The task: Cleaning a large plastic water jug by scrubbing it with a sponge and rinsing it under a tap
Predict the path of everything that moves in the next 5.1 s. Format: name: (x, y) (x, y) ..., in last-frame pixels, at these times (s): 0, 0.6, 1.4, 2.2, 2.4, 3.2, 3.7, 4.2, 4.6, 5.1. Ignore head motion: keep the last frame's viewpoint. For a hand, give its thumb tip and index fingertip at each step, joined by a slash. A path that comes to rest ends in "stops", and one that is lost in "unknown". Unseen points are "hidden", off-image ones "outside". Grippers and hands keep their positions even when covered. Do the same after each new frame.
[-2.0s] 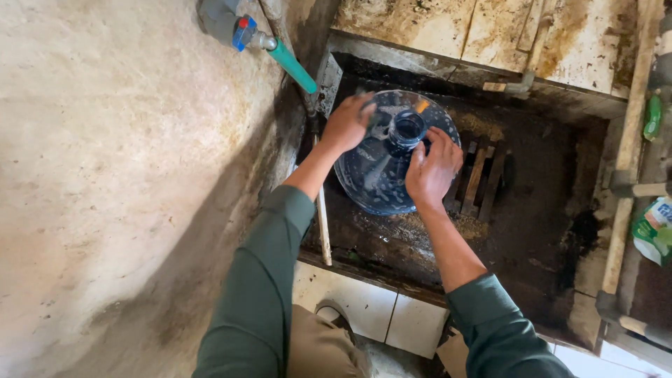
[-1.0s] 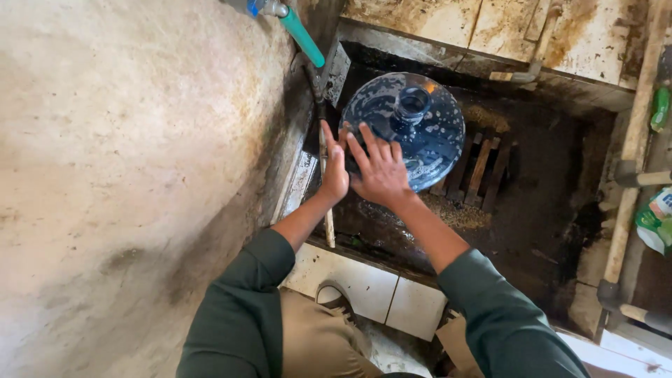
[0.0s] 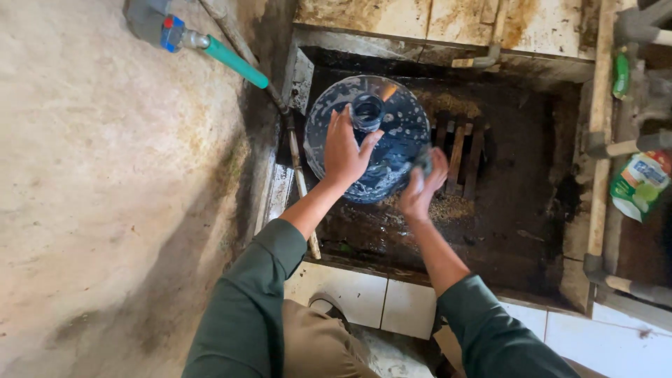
large blue plastic water jug: (368, 139) (364, 140) (369, 145) (375, 153) (377, 151) (380, 162) (380, 169) (379, 171) (375, 170) (377, 156)
dark green scrubbing sponge: (423, 163) (343, 84) (437, 116) (373, 144) (408, 145) (384, 137) (430, 148) (422, 142) (471, 170) (466, 166)
left hand: (385, 135)/(352, 105) (383, 136)/(351, 110) (398, 132)/(357, 114) (305, 133)/(292, 132) (301, 131)/(289, 131) (301, 143)/(299, 136) (309, 147)/(305, 138) (306, 149)/(304, 138) (310, 142)/(298, 141) (305, 139)/(298, 135)
right hand: (415, 167)/(426, 151) (335, 95)/(329, 82) (431, 118)/(436, 116) (366, 152)/(376, 129) (400, 149)/(409, 136) (373, 142)/(378, 125) (430, 143)/(435, 149) (420, 138)/(427, 137) (466, 165)/(472, 172) (464, 164)/(472, 166)

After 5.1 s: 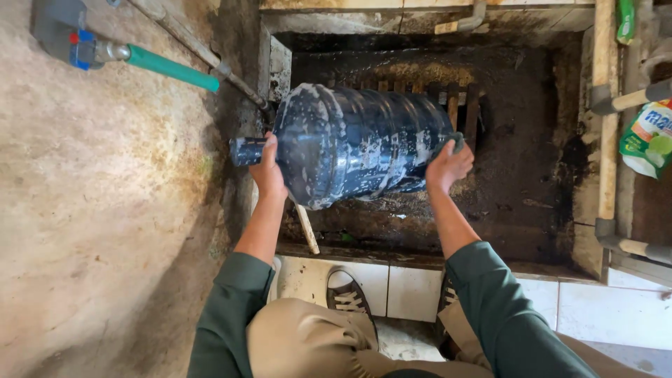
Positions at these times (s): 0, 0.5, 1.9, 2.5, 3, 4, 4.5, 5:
large blue plastic water jug: (355, 145) (358, 148) (355, 153) (360, 159) (354, 156) (357, 155) (356, 160) (361, 163)
dark green scrubbing sponge: (455, 143) (343, 153) (455, 135) (379, 127) (462, 137) (345, 156) (438, 132) (379, 127)
left hand: (271, 138)/(265, 135) (277, 142)/(270, 134) (275, 149)/(270, 137) (281, 152)/(275, 139) (275, 142)/(264, 148) (270, 150)/(264, 144) (276, 152)/(270, 143) (281, 157)/(275, 146)
right hand: (452, 141)/(461, 142) (331, 155)/(333, 140) (449, 129)/(455, 129) (372, 128)/(371, 124) (457, 129)/(461, 138) (334, 154)/(334, 146) (432, 128)/(436, 127) (367, 128)/(374, 124)

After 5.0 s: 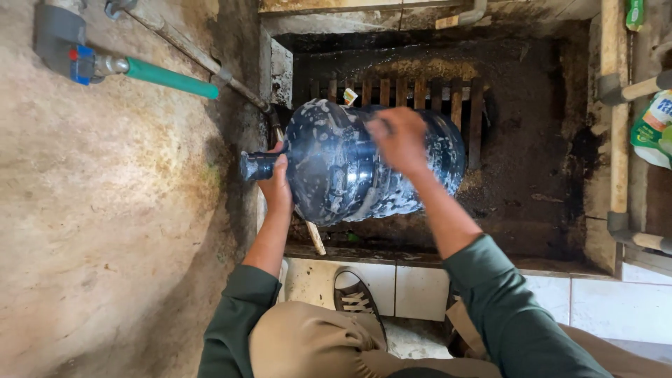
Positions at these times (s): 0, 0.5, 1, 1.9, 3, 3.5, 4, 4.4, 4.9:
dark green scrubbing sponge: (382, 125) (442, 128) (375, 120) (470, 143) (421, 128) (443, 130) (469, 135) (391, 135) (436, 132)
right hand: (370, 126)/(377, 122) (430, 126)/(445, 125) (365, 127)/(372, 116) (453, 136)/(466, 143) (413, 121)/(418, 120) (437, 126)/(444, 123) (465, 126)/(476, 134) (381, 134)/(387, 129) (434, 123)/(438, 124)

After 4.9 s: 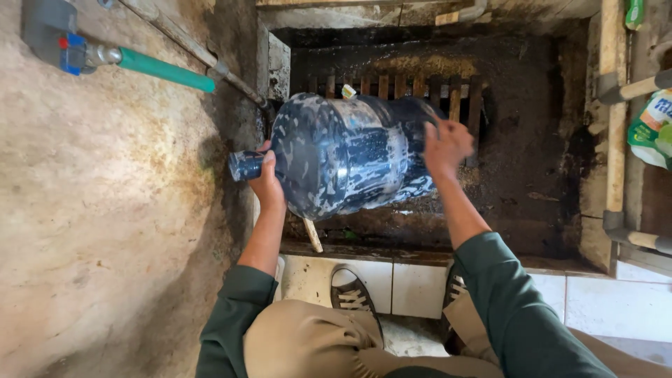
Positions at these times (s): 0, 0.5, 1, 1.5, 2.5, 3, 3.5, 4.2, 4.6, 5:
large blue plastic water jug: (352, 153) (361, 159) (358, 160) (363, 163) (353, 152) (357, 156) (354, 160) (357, 164) stops
dark green scrubbing sponge: (434, 128) (356, 131) (448, 124) (380, 120) (459, 136) (369, 131) (441, 125) (435, 127) (387, 124) (398, 120)
left hand: (270, 154)/(265, 145) (276, 159)/(271, 147) (279, 160)/(273, 144) (284, 162)/(276, 144) (277, 154)/(268, 142) (278, 158)/(269, 145) (276, 162)/(270, 147) (283, 160)/(272, 149) stops
right hand: (431, 119)/(435, 120) (348, 134)/(349, 121) (443, 119)/(450, 121) (372, 121)/(378, 117) (454, 131)/(466, 136) (356, 132)/(366, 121) (436, 124)/(448, 129) (426, 125)/(439, 124) (388, 127)/(387, 139) (389, 124)/(399, 122)

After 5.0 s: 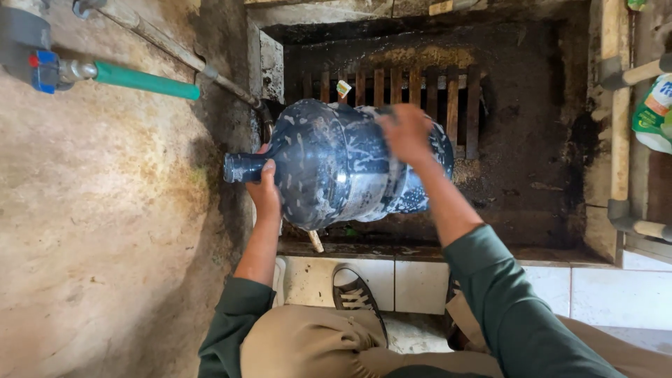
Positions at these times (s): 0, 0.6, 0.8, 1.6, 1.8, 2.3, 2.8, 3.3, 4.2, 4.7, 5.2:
large blue plastic water jug: (352, 164) (353, 152) (351, 153) (405, 135) (418, 129) (407, 133) (374, 117) (342, 101) (344, 95) (360, 107) (368, 110)
dark green scrubbing sponge: (386, 113) (451, 175) (445, 182) (476, 152) (485, 143) (521, 107) (472, 82) (432, 63) (390, 59) (394, 51) (369, 77)
left hand: (273, 156)/(261, 151) (269, 149)/(261, 147) (263, 149)/(258, 147) (247, 148)/(273, 139) (256, 147)/(277, 140) (279, 134)/(289, 129) (276, 134)/(279, 127) (312, 123)/(256, 92) (301, 118)/(257, 85) (313, 121)/(269, 83) (319, 122)/(279, 83)
right hand: (378, 118)/(388, 116) (438, 167)/(441, 169) (450, 165)/(441, 169) (538, 128)/(519, 127) (553, 126)/(533, 124) (486, 119)/(503, 109) (426, 97)/(452, 92) (414, 76)/(445, 39) (377, 75)/(378, 38) (383, 67)/(391, 41) (364, 88)/(358, 66)

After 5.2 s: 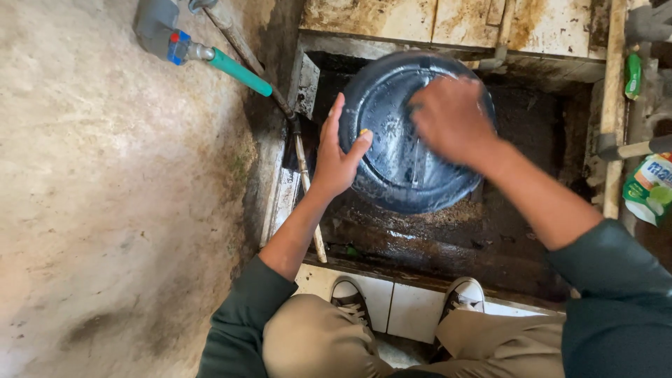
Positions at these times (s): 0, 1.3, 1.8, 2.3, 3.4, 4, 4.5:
large blue plastic water jug: (417, 132) (420, 138) (423, 141) (426, 142) (419, 136) (420, 137) (408, 119)
dark green scrubbing sponge: (420, 105) (420, 63) (407, 53) (391, 53) (481, 70) (397, 85) (403, 140)
left hand: (372, 135)/(342, 96) (374, 143)/(349, 100) (376, 143)/(346, 105) (380, 141)/(349, 109) (369, 134)/(344, 104) (371, 133)/(343, 102) (356, 124)/(326, 100)
right hand: (414, 113)/(412, 94) (412, 63)/(419, 58) (404, 53)/(406, 56) (381, 49)/(392, 49) (472, 61)/(475, 68) (395, 81)/(385, 83) (402, 145)/(388, 131)

